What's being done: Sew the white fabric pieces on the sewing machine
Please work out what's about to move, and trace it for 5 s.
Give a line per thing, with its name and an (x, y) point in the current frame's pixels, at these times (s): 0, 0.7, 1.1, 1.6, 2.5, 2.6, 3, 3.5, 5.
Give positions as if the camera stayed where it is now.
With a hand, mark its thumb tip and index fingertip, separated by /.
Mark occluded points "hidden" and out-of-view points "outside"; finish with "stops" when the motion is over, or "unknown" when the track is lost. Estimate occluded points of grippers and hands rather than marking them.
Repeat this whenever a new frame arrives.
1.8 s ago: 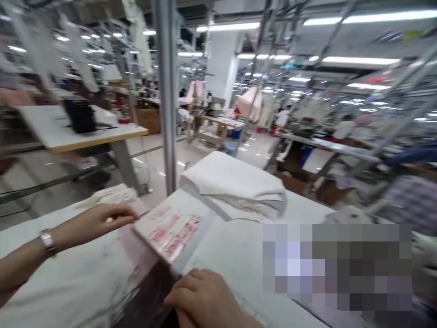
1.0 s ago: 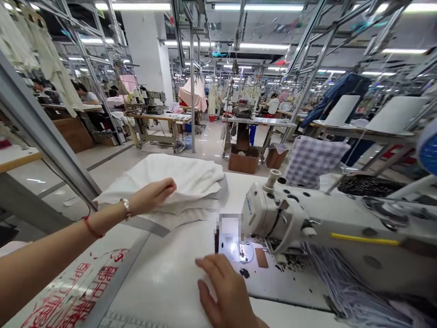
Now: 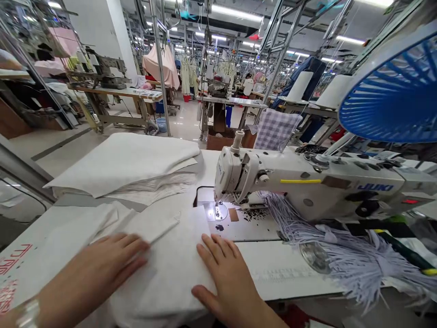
white fabric piece: (140, 255) (171, 243) (171, 245) (170, 245) (169, 249) (169, 251) (172, 252) (176, 240) (176, 241)
right hand: (191, 286)/(194, 244) (217, 221)/(221, 227) (220, 226)/(218, 216) (219, 226)/(215, 211) (221, 223)/(216, 212) (223, 224)/(216, 214) (224, 229)/(220, 226) (223, 228)/(216, 223) (219, 219)/(225, 215)

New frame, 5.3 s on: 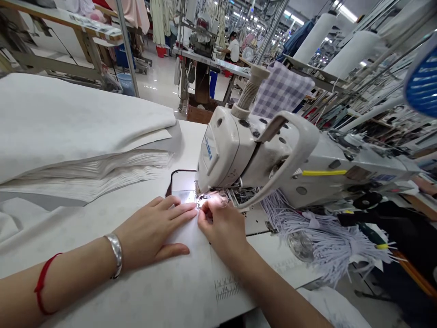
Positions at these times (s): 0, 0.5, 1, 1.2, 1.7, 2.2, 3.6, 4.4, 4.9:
white fabric piece: (119, 273) (123, 267) (123, 268) (125, 265) (120, 273) (116, 263) (107, 243) (107, 232) (110, 221)
left hand: (192, 248)/(197, 215) (189, 245)/(196, 212) (189, 244)/(198, 216) (188, 241)/(198, 214) (190, 242)/(201, 218) (190, 246)/(203, 219) (187, 248)/(201, 227) (188, 254)/(200, 224) (184, 241)/(199, 225)
right hand: (205, 209)/(205, 212) (206, 205)/(205, 212) (187, 220)/(204, 224) (195, 215)/(203, 227) (199, 219)/(204, 229) (200, 222)/(204, 234) (200, 227)/(201, 239) (200, 228)/(203, 241) (201, 225)/(204, 239)

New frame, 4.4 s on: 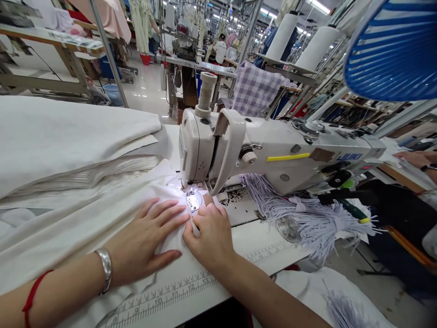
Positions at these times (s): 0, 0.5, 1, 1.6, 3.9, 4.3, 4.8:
white fabric piece: (102, 237) (104, 227) (103, 220) (100, 215) hidden hidden hidden
white fabric piece: (68, 137) (68, 137) (68, 137) (68, 137) (68, 137) outside outside
left hand: (180, 249)/(190, 219) (176, 237)/(189, 221) (176, 222)/(188, 220) (170, 209)/(183, 210) outside (66, 151)/(58, 155) (59, 320)/(72, 314)
right hand: (191, 223)/(195, 235) (192, 220)/(196, 233) (190, 213)/(194, 222) (191, 207)/(192, 216) outside unknown

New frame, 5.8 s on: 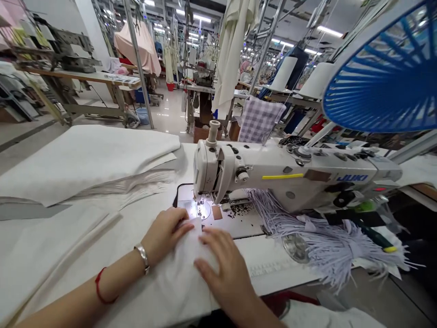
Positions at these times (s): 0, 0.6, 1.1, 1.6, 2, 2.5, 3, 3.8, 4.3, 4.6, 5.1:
white fabric piece: (116, 264) (127, 260) (127, 261) (129, 257) (127, 257) (125, 264) (131, 269) (139, 252) (147, 243) (146, 244) (143, 255)
left hand: (193, 223)/(187, 227) (198, 213)/(193, 223) (197, 215)/(192, 225) (197, 214)/(194, 221) (197, 216)/(192, 221) (197, 215)/(192, 223) (197, 221)/(195, 226) (192, 245)/(202, 229) (195, 235)/(200, 218) (196, 235)/(200, 219) (195, 242)/(200, 217)
right hand: (192, 263)/(196, 244) (198, 226)/(195, 217) (198, 224)/(193, 212) (198, 215)/(194, 218) (196, 221)/(195, 220) (197, 223)/(191, 218) (205, 232)/(200, 231) (201, 246)/(197, 230) (204, 233)/(199, 220) (204, 232)/(200, 218) (199, 221)/(204, 218)

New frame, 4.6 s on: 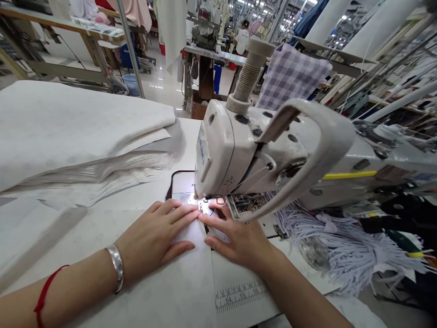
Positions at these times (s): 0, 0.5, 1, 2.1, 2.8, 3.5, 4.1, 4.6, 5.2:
white fabric piece: (116, 273) (115, 281) (116, 271) (117, 265) (113, 273) (118, 257) (115, 253) (111, 248) (107, 239)
left hand: (196, 242)/(200, 218) (194, 252)/(201, 217) (191, 249)/(200, 215) (188, 243)/(199, 219) (191, 250)/(201, 226) (194, 258)/(202, 228) (189, 255)/(201, 229) (191, 274)/(201, 231) (189, 273)/(202, 228)
right hand: (206, 237)/(200, 217) (198, 220)/(205, 215) (206, 212)/(206, 215) (192, 218)/(206, 232) (200, 224)/(205, 236) (201, 227)/(204, 238) (201, 229)/(203, 240) stops

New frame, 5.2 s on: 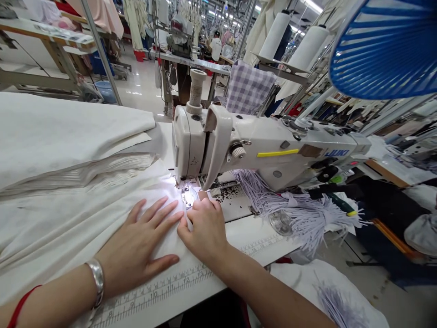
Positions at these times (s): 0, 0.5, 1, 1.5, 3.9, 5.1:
white fabric piece: (99, 232) (98, 225) (95, 217) (82, 213) hidden hidden
white fabric piece: (63, 134) (63, 134) (63, 134) (63, 134) (63, 134) (30, 144)
left hand: (177, 254)/(186, 215) (174, 235)/(187, 218) (172, 218)/(184, 214) (170, 207)/(180, 206) unknown
right hand: (185, 219)/(188, 228) (186, 217)/(188, 226) (186, 209)/(187, 219) (186, 203)/(187, 211) unknown

